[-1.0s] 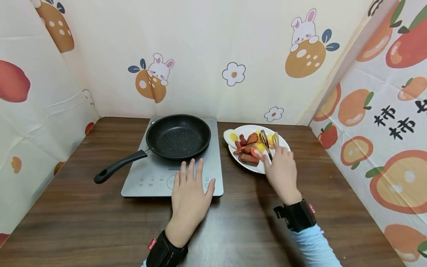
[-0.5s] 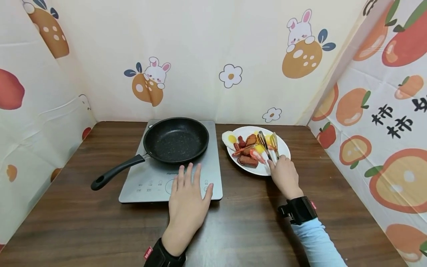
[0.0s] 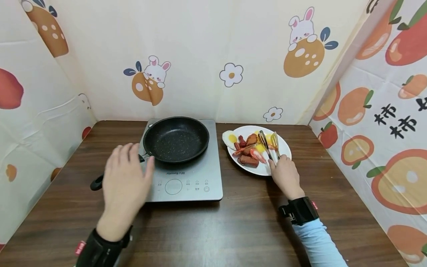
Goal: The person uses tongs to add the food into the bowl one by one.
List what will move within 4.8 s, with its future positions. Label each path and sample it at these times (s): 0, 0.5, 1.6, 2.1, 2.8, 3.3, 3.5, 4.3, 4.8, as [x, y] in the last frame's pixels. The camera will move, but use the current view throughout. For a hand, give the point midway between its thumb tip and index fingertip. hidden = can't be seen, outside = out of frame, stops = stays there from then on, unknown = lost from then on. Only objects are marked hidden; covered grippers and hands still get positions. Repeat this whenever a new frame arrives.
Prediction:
metal tongs: [270, 150] [268, 149] [239, 137] [236, 138] [234, 136] [229, 129] [225, 121] [177, 123] [175, 127]
fried egg: [230, 139] [230, 139] [230, 139] [230, 139] [226, 137] [224, 130] [219, 123] [172, 129] [170, 134]
left hand: [143, 153] [123, 167] [131, 162] stops
right hand: [278, 163] [278, 163] [251, 152] [250, 156] [250, 154] [249, 148] [247, 143] [198, 138] [194, 141]

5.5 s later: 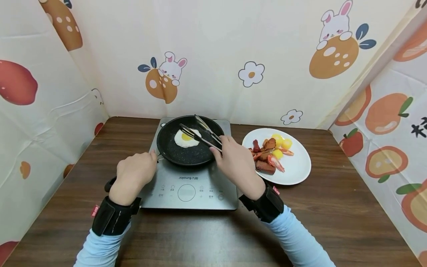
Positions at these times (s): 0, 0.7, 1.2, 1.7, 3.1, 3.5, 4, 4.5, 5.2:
metal tongs: [206, 134] [232, 128] [257, 128] [277, 130] [288, 140] [287, 141] [286, 135] [284, 126] [274, 123]
yellow corn piece: [278, 139] [278, 139] [278, 139] [278, 139] [278, 139] [278, 139] [277, 134] [273, 122] [261, 118]
right hand: [216, 145] [245, 143] [267, 141] [287, 143] [296, 152] [294, 152] [296, 144] [294, 136] [285, 132]

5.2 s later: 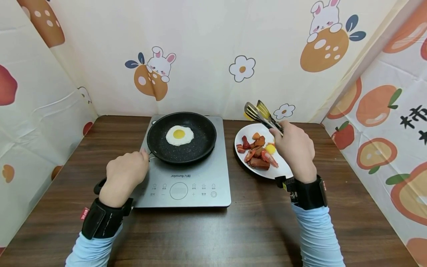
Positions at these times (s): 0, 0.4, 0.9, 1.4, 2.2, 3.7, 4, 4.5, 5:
metal tongs: [266, 119] [248, 121] [222, 129] [197, 143] [187, 150] [187, 148] [190, 145] [195, 146] [204, 140]
yellow corn piece: [252, 113] [234, 115] [205, 125] [180, 141] [171, 150] stops
right hand: [277, 127] [259, 130] [232, 138] [209, 153] [199, 160] [200, 155] [203, 155] [206, 155] [216, 148]

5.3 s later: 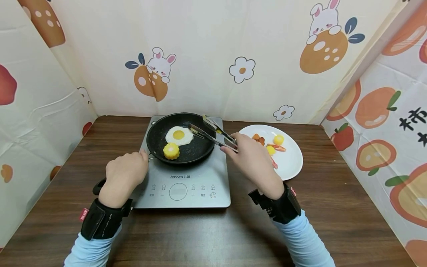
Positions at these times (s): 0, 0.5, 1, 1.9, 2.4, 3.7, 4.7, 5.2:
metal tongs: [216, 135] [230, 129] [253, 126] [286, 135] [287, 140] [284, 132] [266, 131] [251, 129]
yellow corn piece: [278, 139] [278, 139] [278, 139] [278, 139] [278, 139] [276, 131] [254, 131] [234, 128]
right hand: [226, 144] [241, 140] [261, 136] [297, 145] [298, 150] [295, 140] [277, 143] [263, 143]

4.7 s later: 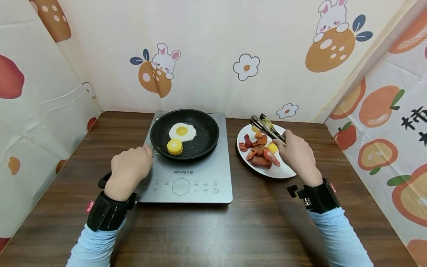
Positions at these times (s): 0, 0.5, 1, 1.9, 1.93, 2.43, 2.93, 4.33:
metal tongs: [269, 129] [254, 126] [227, 134] [203, 143] [203, 143] [204, 146] stops
yellow corn piece: [258, 128] [238, 123] [212, 132] [190, 145] stops
right hand: [280, 141] [266, 140] [240, 148] [217, 154] [217, 154] [218, 155] [218, 156] [224, 161]

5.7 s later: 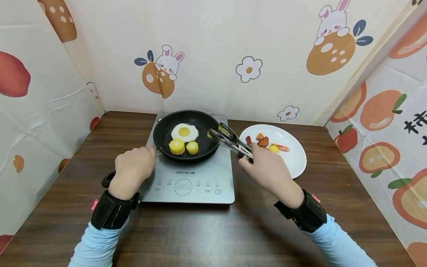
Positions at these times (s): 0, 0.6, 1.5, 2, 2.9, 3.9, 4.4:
metal tongs: [232, 142] [275, 150] [289, 156] [290, 155] [282, 146] [239, 127] [220, 129]
yellow corn piece: [274, 149] [274, 149] [274, 149] [277, 149] [271, 139] [224, 123] [207, 127]
right hand: [249, 160] [284, 165] [302, 172] [304, 173] [297, 165] [256, 145] [238, 145]

